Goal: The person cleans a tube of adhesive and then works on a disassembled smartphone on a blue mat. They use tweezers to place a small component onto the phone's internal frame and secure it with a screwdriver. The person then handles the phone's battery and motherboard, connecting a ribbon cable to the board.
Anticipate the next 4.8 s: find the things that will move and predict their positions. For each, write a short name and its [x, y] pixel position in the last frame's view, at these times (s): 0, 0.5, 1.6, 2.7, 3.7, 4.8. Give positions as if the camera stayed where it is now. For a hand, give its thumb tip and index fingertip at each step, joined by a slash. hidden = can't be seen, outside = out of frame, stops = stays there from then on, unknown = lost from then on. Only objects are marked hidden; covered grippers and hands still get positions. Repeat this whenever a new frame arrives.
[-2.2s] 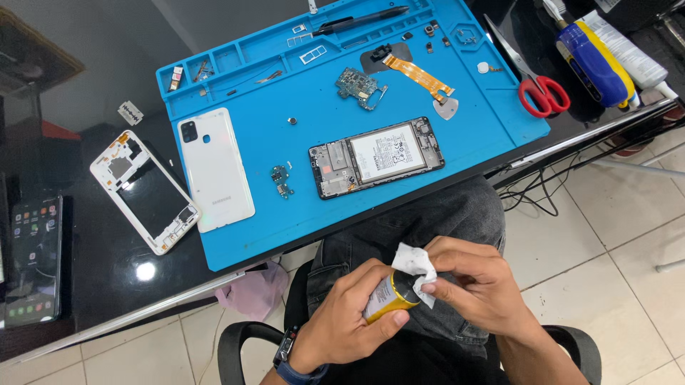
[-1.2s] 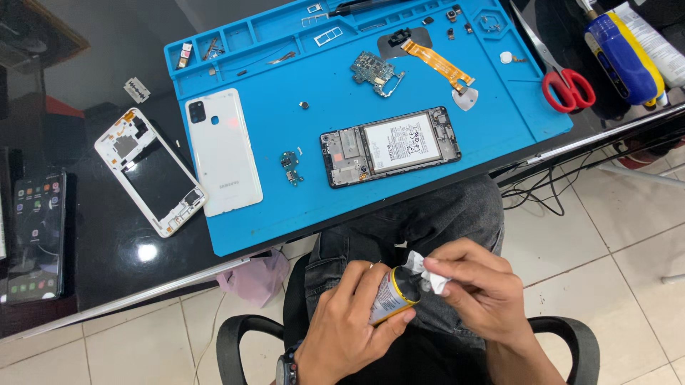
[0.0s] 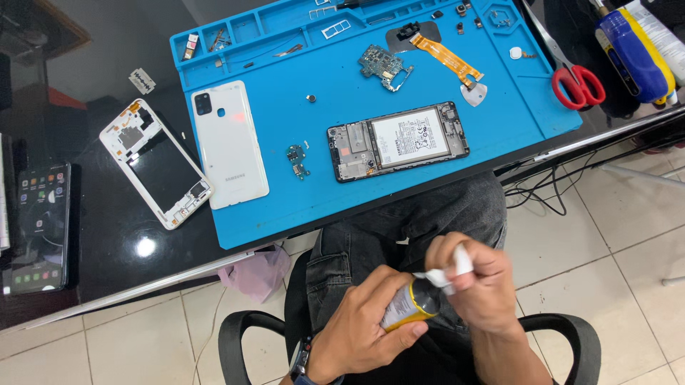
yellow and white adhesive tube: [405, 305] [391, 283] [396, 286] [427, 280] [433, 296] [436, 287]
crumpled white tissue: [452, 268] [444, 274] [486, 256] [431, 248] [450, 262] [465, 261]
small white tube cap: hidden [369, 264] [369, 264] [383, 255] [400, 282] [408, 277]
left hand: [423, 326]/[419, 284] [404, 284]/[385, 262] [422, 296]/[387, 262] [411, 297]/[383, 230] [411, 288]/[427, 279] [417, 313]/[406, 259]
right hand: [456, 280]/[447, 281] [451, 290]/[447, 256] [510, 261]/[480, 262] [430, 307]/[408, 261] [420, 318]/[424, 260] [411, 307]/[432, 257]

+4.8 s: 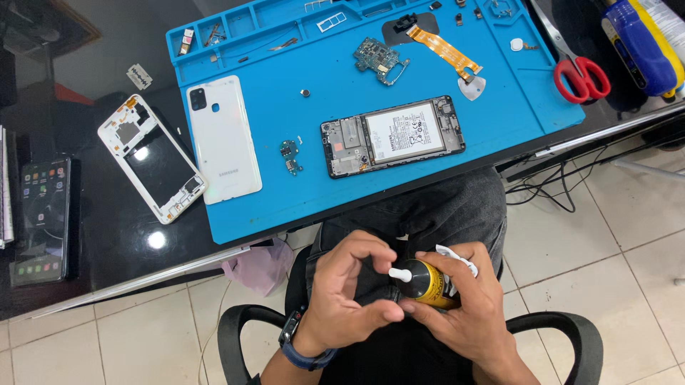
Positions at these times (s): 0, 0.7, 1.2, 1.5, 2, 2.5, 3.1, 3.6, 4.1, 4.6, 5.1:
yellow and white adhesive tube: [428, 286] [427, 303] [416, 304] [406, 360] [402, 361] [99, 358] [92, 187] stops
crumpled white tissue: [457, 260] [430, 263] [413, 268] [420, 263] [430, 257] [438, 251] [428, 252] [421, 251] [421, 251] [433, 244] [502, 187]
small white tube cap: [400, 275] [402, 294] [388, 294] [377, 332] [369, 328] [232, 289] [103, 251] stops
black smartphone: [42, 221] [42, 221] [42, 221] [42, 221] [42, 221] [42, 221] [42, 221] [37, 197] [40, 192] [36, 204] [32, 218]
left hand: [398, 312]/[392, 257] [417, 306]/[410, 279] [402, 310]/[394, 286] [382, 345]/[391, 333] [377, 345]/[391, 331] outside [79, 265]/[50, 255] [67, 209]/[30, 196] [67, 198]/[32, 198] [91, 205]/[35, 182] [333, 210]/[308, 177]
right hand: [400, 305]/[424, 255] [414, 328]/[405, 279] [407, 328]/[389, 283] [421, 343]/[374, 318] [400, 332]/[378, 359] [459, 249]/[420, 241] [440, 243]/[412, 242] [432, 244]/[407, 242] [432, 243]/[406, 242] [433, 248]/[429, 231] [506, 205]/[504, 199]

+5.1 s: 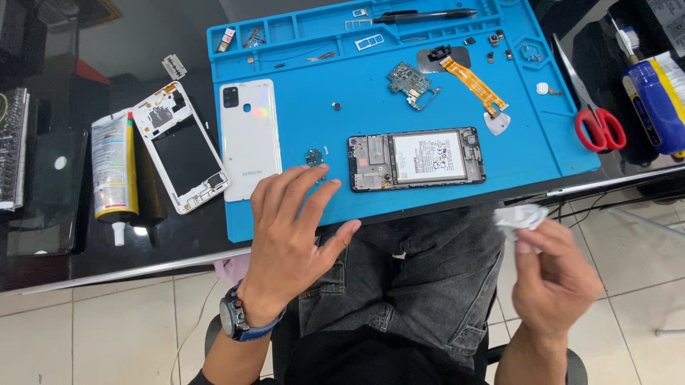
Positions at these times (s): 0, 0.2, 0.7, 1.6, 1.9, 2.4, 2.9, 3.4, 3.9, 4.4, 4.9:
crumpled white tissue: [519, 219] [556, 188] [529, 168] stops
small round metal component: [336, 106] [336, 106] [336, 106] hidden hidden [382, 165] [387, 176] [389, 177] hidden hidden hidden
left hand: [358, 221]/[338, 186] [343, 202]/[326, 175] [323, 195]/[313, 170] [339, 109]/[331, 103] [351, 132]/[347, 124] [377, 170]/[388, 165] [383, 181]/[389, 177] [385, 179]/[387, 181] [385, 179]/[388, 177] [388, 178]/[391, 179] [380, 180]/[392, 175]
right hand: [521, 237]/[520, 231] [553, 196]/[603, 180] [558, 171]/[539, 162] [547, 170]/[534, 163] stops

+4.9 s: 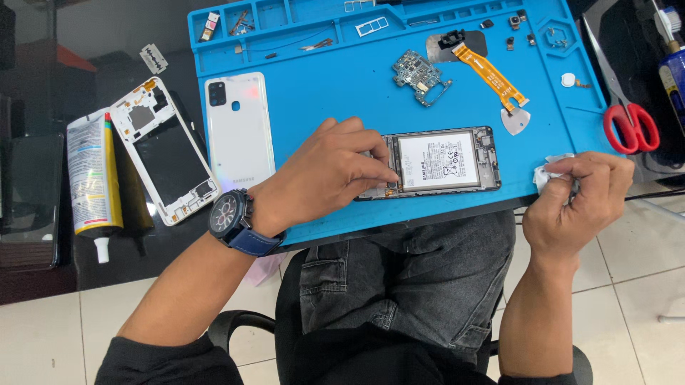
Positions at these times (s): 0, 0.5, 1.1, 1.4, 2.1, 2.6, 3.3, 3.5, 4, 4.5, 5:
crumpled white tissue: [548, 174] [548, 175] [547, 174] [548, 174] [548, 175] [546, 175] [545, 175] [546, 175] [555, 167] [558, 133] [558, 133]
left hand: [384, 188]/[398, 183] [385, 186]/[388, 184] [384, 168]/[374, 180] [386, 182]/[389, 185] [393, 186]/[384, 187] [377, 178]/[393, 185] [381, 162]/[374, 178] [379, 168]/[376, 178] [384, 202]/[385, 171] [386, 206]/[390, 120] [388, 211]/[383, 148]
right hand: [568, 181]/[554, 171] [568, 181]/[555, 171] [570, 181]/[554, 171] [569, 179]/[555, 170] [567, 179]/[554, 172] [566, 182]/[553, 172] [566, 179]/[553, 171] [566, 182]/[554, 171] [570, 172]/[570, 161] [491, 157]/[548, 78] [399, 198]/[392, 173]

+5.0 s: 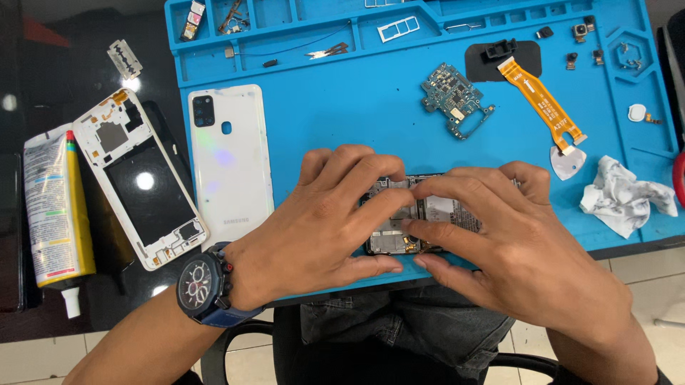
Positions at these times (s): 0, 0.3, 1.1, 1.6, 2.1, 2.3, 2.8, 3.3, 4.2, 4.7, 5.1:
small round metal component: hidden hidden [412, 237] [413, 244] [418, 233] [418, 205] hidden hidden hidden hidden hidden
phone internal frame with battery: [447, 214] [447, 214] [450, 213] [452, 218] [459, 214] [465, 185] [437, 167] stops
left hand: [404, 272]/[404, 203] [395, 273]/[399, 210] [402, 268]/[410, 173] [398, 276]/[422, 172] [400, 252]/[406, 184] [390, 215]/[375, 198] [363, 187]/[365, 182] [373, 201]/[370, 189] [369, 207]/[393, 191] [371, 210]/[401, 207] [376, 211]/[384, 207]
right hand: [419, 260]/[413, 231] [412, 255]/[415, 236] [425, 264]/[442, 182] [436, 260]/[451, 170] [434, 246]/[482, 177] [421, 219]/[519, 147] [390, 198]/[518, 149] [394, 200]/[515, 156] [397, 202]/[509, 156] [402, 209]/[537, 170] [407, 210]/[433, 210]

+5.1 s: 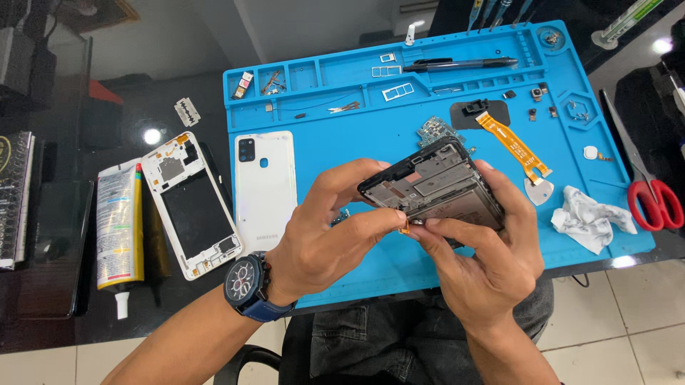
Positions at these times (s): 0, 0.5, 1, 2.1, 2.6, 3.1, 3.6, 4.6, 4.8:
phone internal frame with battery: [436, 192] [439, 188] [431, 184] [453, 212] [459, 213] [462, 215] [441, 169] [411, 140] [415, 143]
left hand: [391, 219]/[398, 212] [398, 226]/[378, 204] [400, 219]/[378, 157] [414, 234]/[424, 191] [423, 246]/[428, 202] [429, 250]/[433, 204] [407, 172]/[400, 102] [381, 148]/[378, 127] [382, 153]/[374, 144]
right hand: [414, 222]/[435, 220] [422, 220]/[436, 219] [440, 213]/[444, 211] [439, 228]/[466, 223] [443, 242]/[480, 162] [441, 237]/[466, 174] [421, 175]/[454, 127] [394, 141]/[418, 90] [398, 147]/[418, 92]

